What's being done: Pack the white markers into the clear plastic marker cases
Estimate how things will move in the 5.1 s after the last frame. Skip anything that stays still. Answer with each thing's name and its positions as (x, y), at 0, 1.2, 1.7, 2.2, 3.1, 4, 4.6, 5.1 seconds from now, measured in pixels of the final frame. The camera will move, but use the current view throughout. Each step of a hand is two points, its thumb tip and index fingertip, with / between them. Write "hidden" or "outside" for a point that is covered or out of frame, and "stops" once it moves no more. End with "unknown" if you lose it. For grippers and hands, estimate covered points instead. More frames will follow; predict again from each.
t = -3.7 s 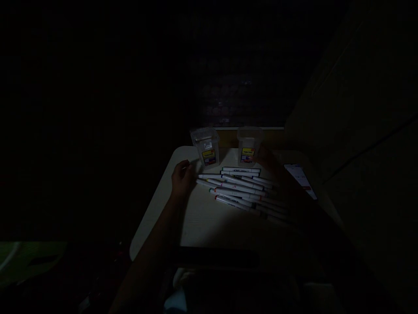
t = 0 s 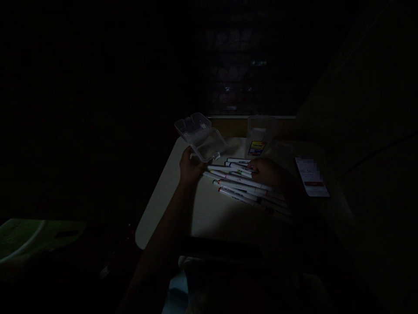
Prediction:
clear plastic marker case with open hinged lid: hidden (205, 141) (206, 141) (208, 142) (209, 143) (210, 144) (213, 145) (215, 146)
white marker with indigo caps: (244, 167) (250, 165) (256, 162) (258, 160) (258, 143) (241, 153) (235, 156) (231, 158)
right hand: (254, 175)/(247, 172) (258, 167)/(249, 161) (261, 161)/(257, 157) (262, 154)/(261, 140) (280, 143)/(276, 129) (255, 156)/(250, 148) (251, 161)/(245, 156) (247, 164)/(241, 159)

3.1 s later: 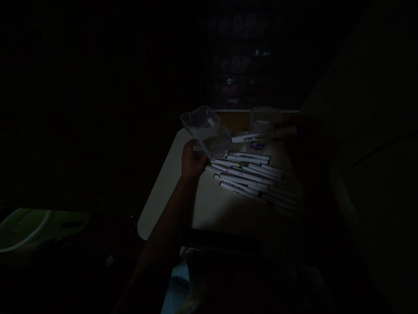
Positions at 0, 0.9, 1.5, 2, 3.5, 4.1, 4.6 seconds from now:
clear plastic marker case with open hinged lid: (210, 136) (211, 137) (214, 138) (216, 139) stops
white marker with indigo caps: (261, 135) (243, 146) (236, 149) (233, 152) (224, 150) stops
right hand: (284, 135)/(281, 120) (257, 150)/(252, 141) (253, 155)/(247, 149) (249, 158)/(243, 152) (249, 158)/(241, 151) (256, 154)/(248, 150) (273, 155)/(269, 155)

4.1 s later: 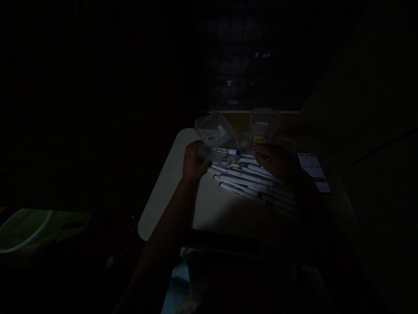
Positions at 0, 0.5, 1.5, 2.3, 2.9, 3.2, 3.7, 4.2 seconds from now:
white marker with green caps: (251, 156) (251, 156) (256, 156) (263, 149) (272, 144) (271, 145) (256, 148) (242, 151)
right hand: (255, 154)/(247, 150) (273, 156)/(269, 156) (269, 159)/(269, 160) (279, 141)/(273, 135) (298, 136)/(294, 126) (296, 138)/(294, 128) (279, 143)/(274, 137) (261, 153)/(256, 146)

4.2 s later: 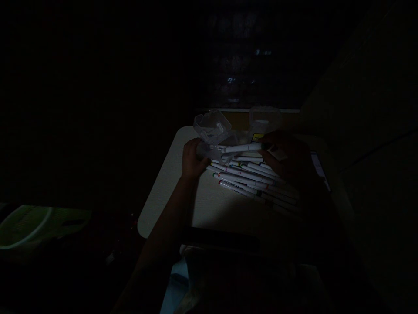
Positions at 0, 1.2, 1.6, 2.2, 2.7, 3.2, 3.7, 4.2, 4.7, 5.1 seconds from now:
white marker with green caps: (242, 148) (233, 153) (223, 153) stops
white marker with blue caps: (272, 168) (272, 168) (272, 168) (272, 168) (271, 167) (271, 167) (270, 164) (276, 151) (273, 153) (271, 154)
right hand: (261, 151)/(255, 144) (253, 156)/(250, 152) (259, 155)/(255, 151) (262, 170)/(258, 163) (264, 168)/(259, 165) (263, 169)/(259, 164) (265, 167)/(260, 164) (279, 150)/(275, 145) (280, 143)/(279, 134) (279, 144)/(278, 135)

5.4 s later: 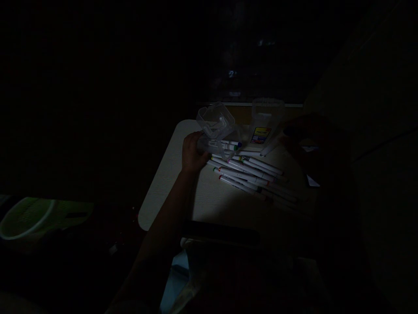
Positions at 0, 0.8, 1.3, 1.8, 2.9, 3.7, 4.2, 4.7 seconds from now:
white marker with blue caps: (274, 143) (273, 145) (272, 147) (271, 148) (272, 149) (271, 149) (251, 146) (240, 149)
right hand: (281, 139)/(279, 130) (279, 141)/(276, 130) (279, 141)/(276, 130) (280, 141)/(276, 131) (280, 140)/(279, 131) (286, 141)/(286, 130) (265, 148)/(263, 139) (255, 154)/(249, 148)

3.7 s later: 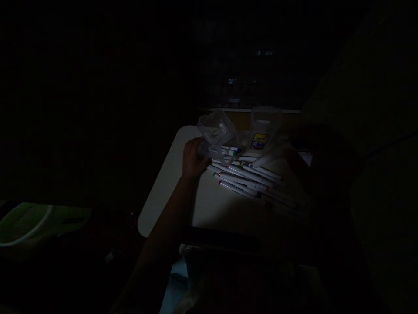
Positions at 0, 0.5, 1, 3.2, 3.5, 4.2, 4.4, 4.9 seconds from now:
white marker with blue caps: (270, 156) (251, 153) (240, 155) (220, 155) stops
white marker with red caps: (265, 172) (265, 172) hidden (264, 170) (263, 166) (269, 152) (265, 150) (248, 155)
right hand: (285, 148)/(284, 138) (264, 155)/(263, 146) (255, 160)/(249, 154) (264, 171)/(266, 167) (274, 169)/(271, 166) (277, 149)/(274, 144) (276, 149)/(275, 141) (255, 158)/(254, 153)

